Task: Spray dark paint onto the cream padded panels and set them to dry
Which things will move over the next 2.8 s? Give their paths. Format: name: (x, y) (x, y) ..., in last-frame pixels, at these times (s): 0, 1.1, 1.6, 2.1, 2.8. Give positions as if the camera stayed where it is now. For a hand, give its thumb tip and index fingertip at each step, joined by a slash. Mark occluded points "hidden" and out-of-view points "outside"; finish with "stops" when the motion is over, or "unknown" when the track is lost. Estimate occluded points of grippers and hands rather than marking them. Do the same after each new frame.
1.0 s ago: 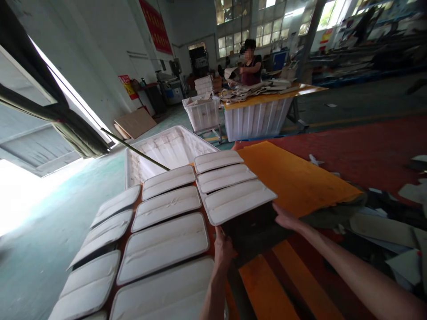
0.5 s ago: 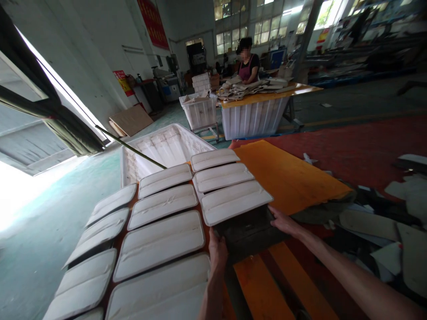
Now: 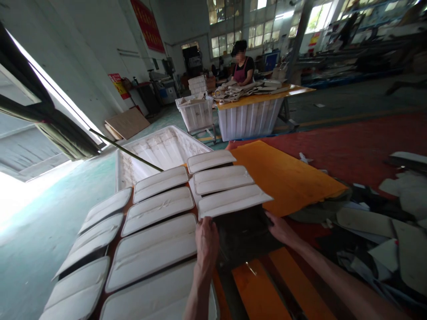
left hand: (211, 224)/(215, 222) (236, 185)/(236, 179) (228, 176)/(230, 172) (220, 185)/(228, 176) (227, 188)/(231, 182)

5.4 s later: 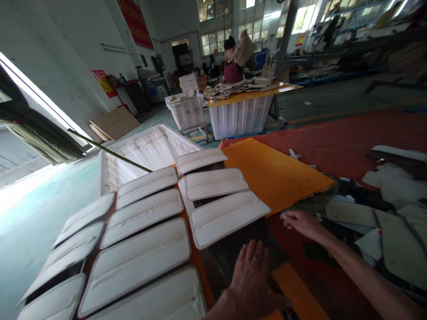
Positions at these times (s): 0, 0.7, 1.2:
left hand: (293, 300)/(269, 249) (272, 266)/(269, 250) (261, 263)/(265, 264)
right hand: (279, 215)/(278, 219) (250, 175)/(247, 180) (244, 173)/(244, 176)

